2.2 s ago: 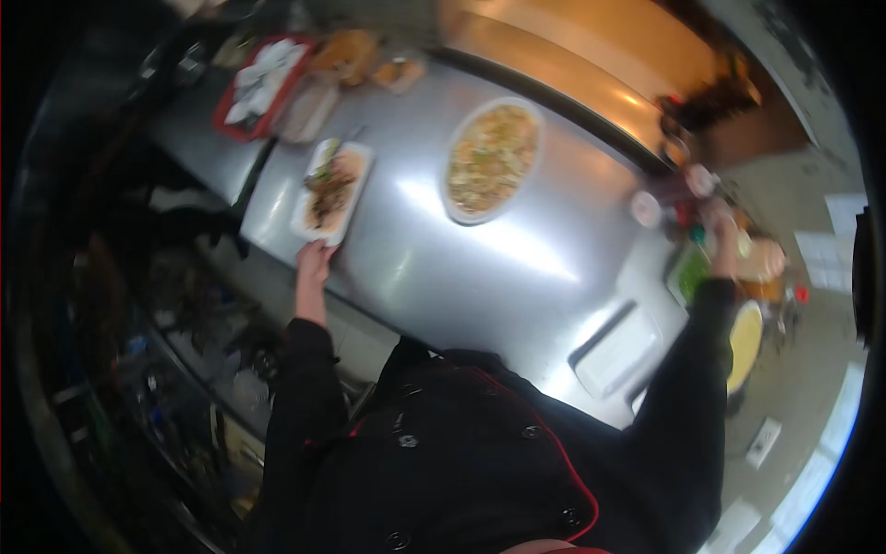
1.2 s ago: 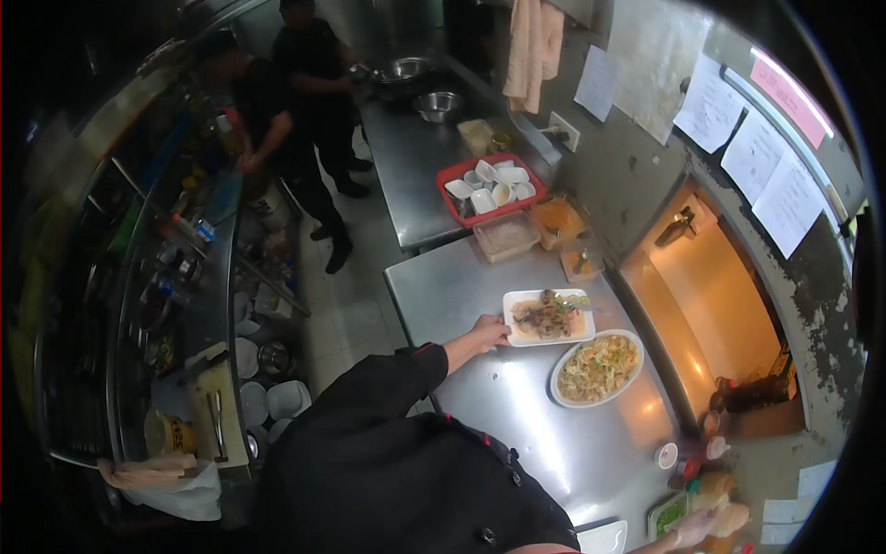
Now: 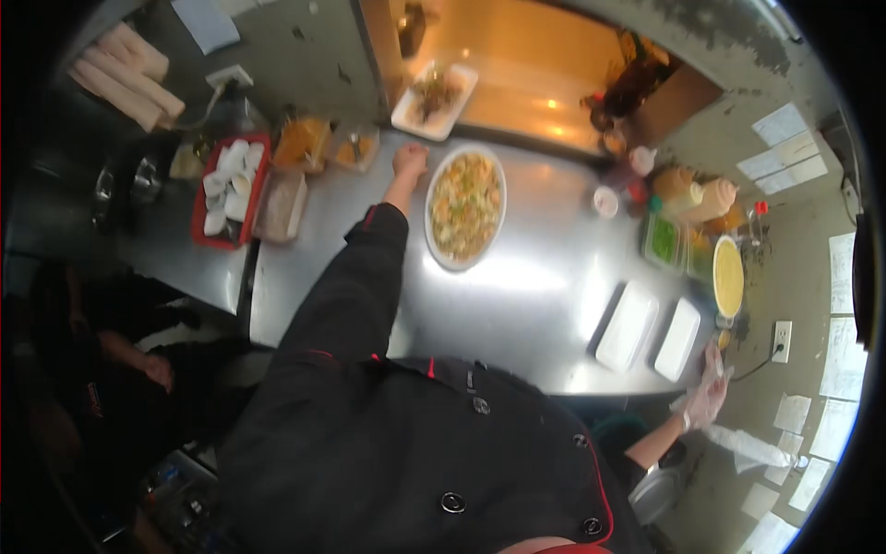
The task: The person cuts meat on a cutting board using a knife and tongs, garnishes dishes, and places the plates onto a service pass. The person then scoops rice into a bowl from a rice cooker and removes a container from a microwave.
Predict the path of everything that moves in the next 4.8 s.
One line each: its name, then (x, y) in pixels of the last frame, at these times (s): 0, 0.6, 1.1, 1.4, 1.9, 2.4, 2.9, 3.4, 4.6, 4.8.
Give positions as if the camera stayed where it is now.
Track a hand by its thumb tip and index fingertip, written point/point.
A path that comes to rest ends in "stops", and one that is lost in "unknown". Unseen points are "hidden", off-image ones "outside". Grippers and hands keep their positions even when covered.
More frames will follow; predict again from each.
white oval platter of noodles: (465, 205) (468, 208) (474, 209) (486, 199) (507, 120) (511, 104) stops
pair of white order tickets: outside outside outside outside outside outside outside (387, 73) (469, 333) hidden
left hand: (427, 147)/(419, 148) (455, 266)/(435, 238) (448, 267)/(435, 235) (456, 260)/(445, 225) (491, 166)/(475, 142) (449, 61)/(438, 56) outside (401, 122)/(369, 98) (431, 378)/(429, 335) (379, 381)/(377, 323)
right hand: (721, 380)/(726, 362) (710, 399)/(719, 400) (659, 436)/(663, 440) (655, 448)/(667, 445) (642, 446)/(657, 442) (694, 386)/(706, 379) (684, 369)/(698, 361) (539, 258)/(569, 218) (554, 430)/(517, 465) unknown

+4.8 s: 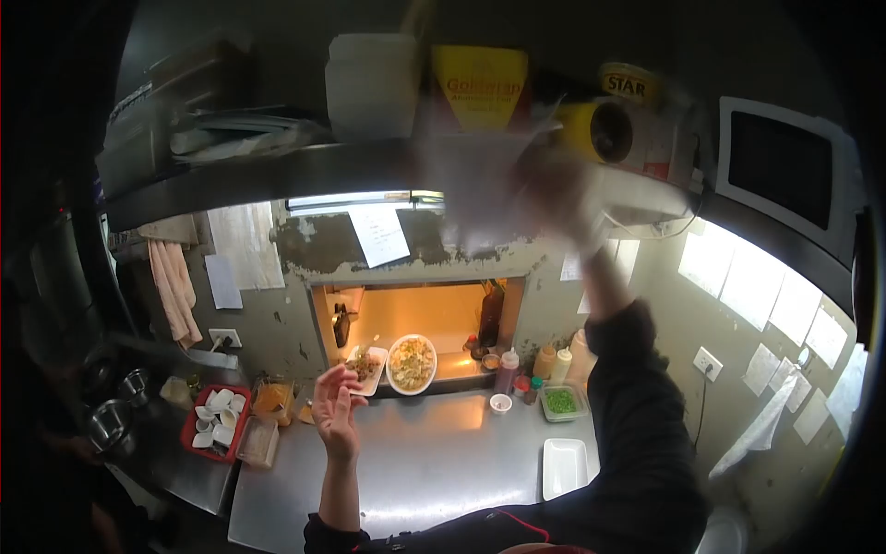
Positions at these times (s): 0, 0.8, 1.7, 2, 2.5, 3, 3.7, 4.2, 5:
pair of white order tickets: (478, 187) outside (645, 41) hidden hidden hidden (608, 289) (490, 490) (480, 521)
stack of paper slips: hidden hidden (563, 122) (563, 122) (531, 113) (524, 293) (495, 467) (460, 524) (457, 528)
left hand: (343, 388)/(342, 369) (366, 436)/(375, 432) (439, 478)/(446, 476) (518, 204)/(520, 192) (528, 101)/(510, 93) unknown
right hand: (538, 169)/(534, 148) outside (671, 73)/(664, 56) (653, 54)/(637, 36) (659, 21)/outside unknown

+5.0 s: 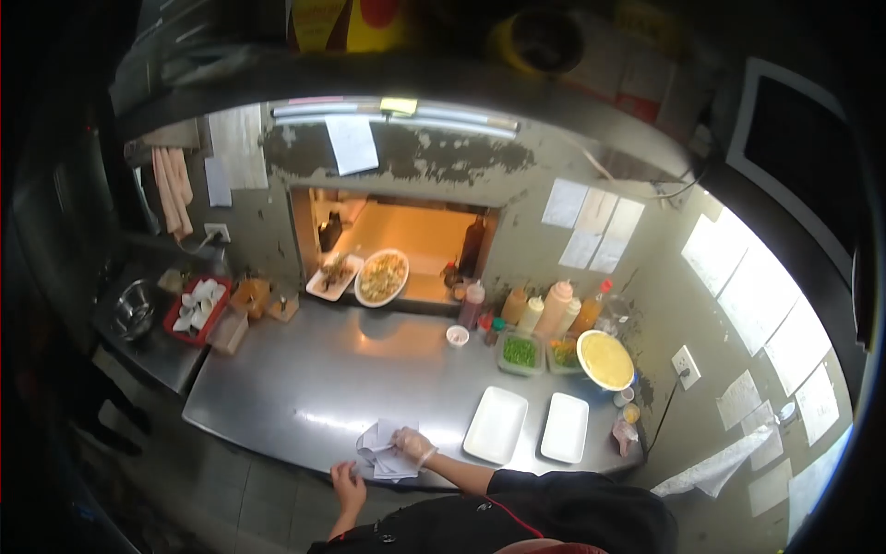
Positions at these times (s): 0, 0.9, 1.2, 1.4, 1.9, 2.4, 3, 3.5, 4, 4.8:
white bowl with pointed handles: hidden outside outside outside outside outside outside outside outside (566, 489)
left hand: (357, 477)/(353, 463) (341, 550)/(331, 543) outside outside outside outside outside outside outside (505, 498)/(513, 486)
right hand: (394, 447)/(394, 441) (428, 127)/(424, 118) (353, 277)/(344, 264) (329, 468)/(316, 463) outside outside (376, 550)/(381, 550) (382, 521)/(381, 521) (392, 543)/(385, 544) (680, 476)/(691, 479)

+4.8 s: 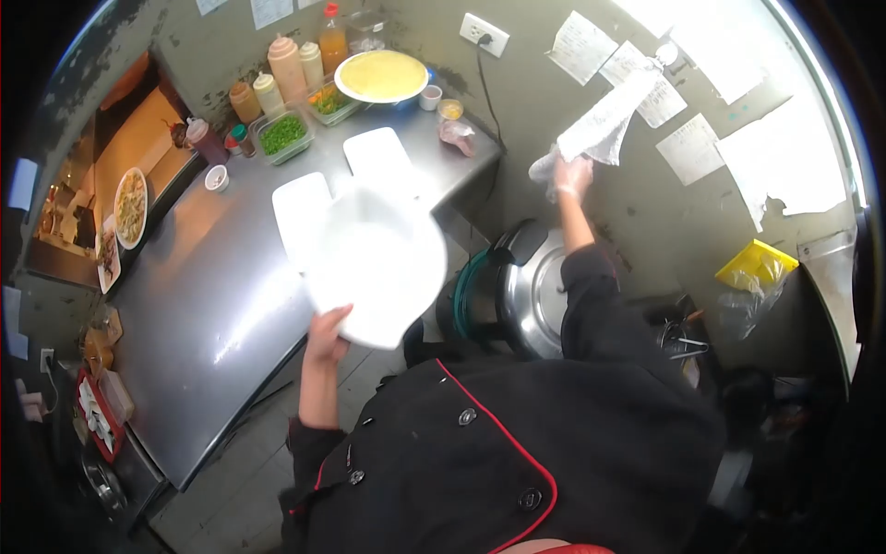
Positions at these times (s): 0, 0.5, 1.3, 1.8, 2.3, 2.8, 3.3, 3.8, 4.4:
white bowl with pointed handles: (377, 266) (596, 147) (589, 163) (501, 160) (466, 146) (471, 176) (485, 190) (480, 193) (540, 205)
white towel: (602, 122) (644, 121) (623, 124) (589, 138) stops
round rice cooker lid: (554, 294) (554, 294) (554, 294) (554, 294) (607, 284) (671, 357) stops
purple plastic scoop cup: hidden hidden hidden hidden (554, 246) (554, 246) (561, 255) (554, 253) (533, 300)
left hand: (345, 307)/(349, 284) (569, 131)/(575, 135) (547, 184)/(557, 163) (438, 182)/(452, 180) (393, 151)/(416, 159) (394, 175)/(416, 185) (392, 187)/(414, 195) (389, 191)/(409, 197) (456, 183)/(466, 195)
right hand: (554, 154)/(572, 153) (572, 178)/(570, 171) (582, 166)/(585, 170) (524, 205)/(537, 209) (569, 242)/(582, 238) (717, 323)/(717, 331) (561, 273)/(570, 270) (544, 264)/(549, 260) (537, 307)/(538, 312)

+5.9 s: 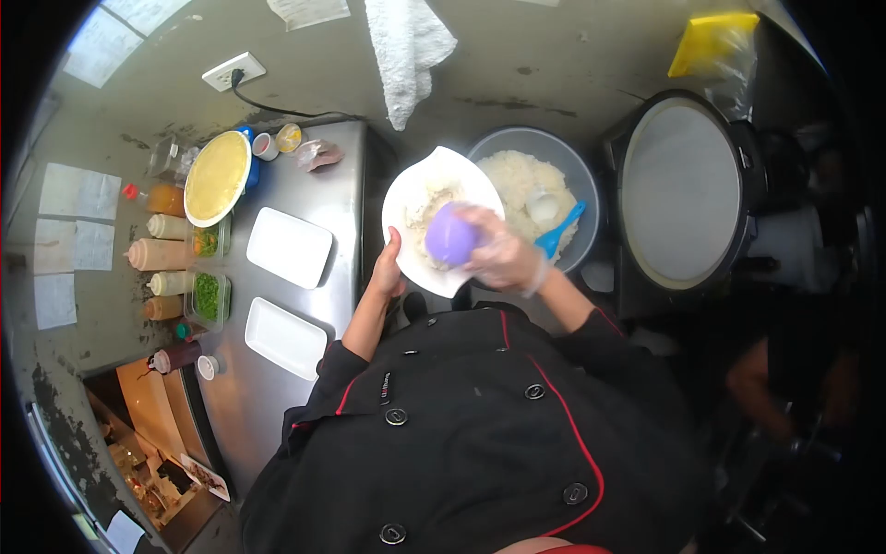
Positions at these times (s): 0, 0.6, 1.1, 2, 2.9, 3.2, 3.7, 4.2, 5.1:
white bowl with pointed handles: (440, 222) (393, 237) (407, 215) (477, 195) (454, 205) (395, 216) (371, 218) (446, 201) (468, 194)
purple plastic scoop cup: (451, 234) (486, 177) (509, 239) (475, 228) (529, 167) (517, 167) (485, 225) (527, 182) (495, 203)
left hand: (393, 225)/(418, 218) (340, 253)/(367, 239) (359, 226)/(383, 216) (429, 196)/(458, 193) (399, 209)/(430, 203) (341, 234)/(368, 219) (321, 244)/(348, 224) (395, 204)/(425, 197) (420, 190)/(455, 185)
right hand: (470, 253)/(484, 250) (492, 193)/(493, 186) (526, 233)/(526, 234) (484, 256)/(498, 254) (529, 196)/(538, 197) (515, 177)/(520, 170) (495, 236)/(495, 231) (525, 212)/(542, 221) (505, 240)/(511, 241)

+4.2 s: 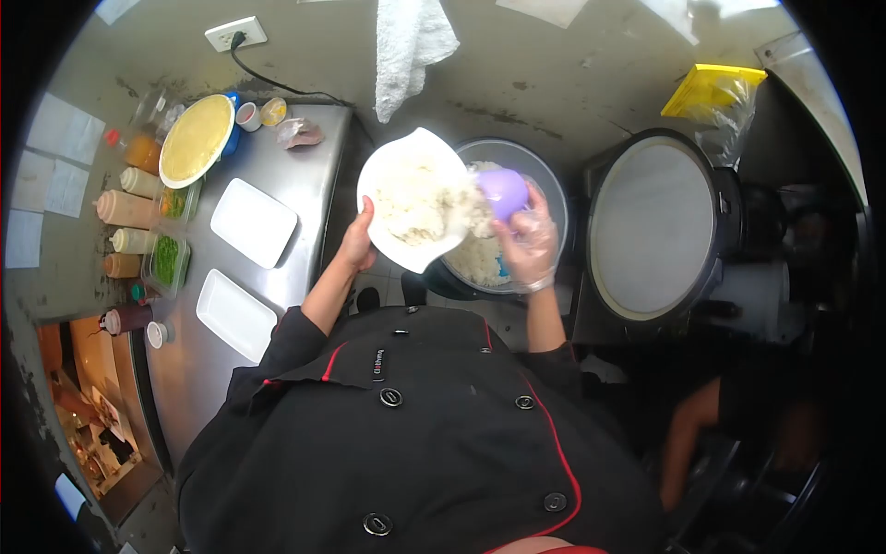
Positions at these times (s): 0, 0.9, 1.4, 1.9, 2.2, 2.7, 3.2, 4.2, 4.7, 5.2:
white bowl with pointed handles: (417, 199) (440, 196) (428, 204) (412, 192) (395, 195) (349, 221) (405, 207) (353, 214) (181, 351) (123, 384)
round rice cooker lid: (652, 227) (652, 227) (652, 227) (652, 227) (652, 227) (652, 227) (652, 227) (652, 227) (652, 227) (631, 229)
purple plastic scoop cup: (501, 193) (472, 208) (459, 197) (445, 227) (472, 188) (451, 205) (519, 201) (369, 236) (448, 149) (444, 188)
left hand: (366, 195)/(396, 193) (393, 184)/(429, 185) (379, 195)/(413, 193) (361, 193)/(395, 187) (344, 200)/(374, 194) (292, 235)/(327, 221) (350, 204)/(382, 200) (294, 229)/(333, 212) (172, 399)/(175, 362) (126, 418)/(123, 397)
right hand: (495, 222)/(510, 234) (470, 247)/(476, 248) (459, 237)/(465, 235) (449, 258)/(460, 256) (471, 216)/(484, 214) (445, 219)/(452, 210) (515, 231)/(525, 237) (378, 281)/(387, 278) (454, 159)/(467, 154) (688, 136)/(715, 138)

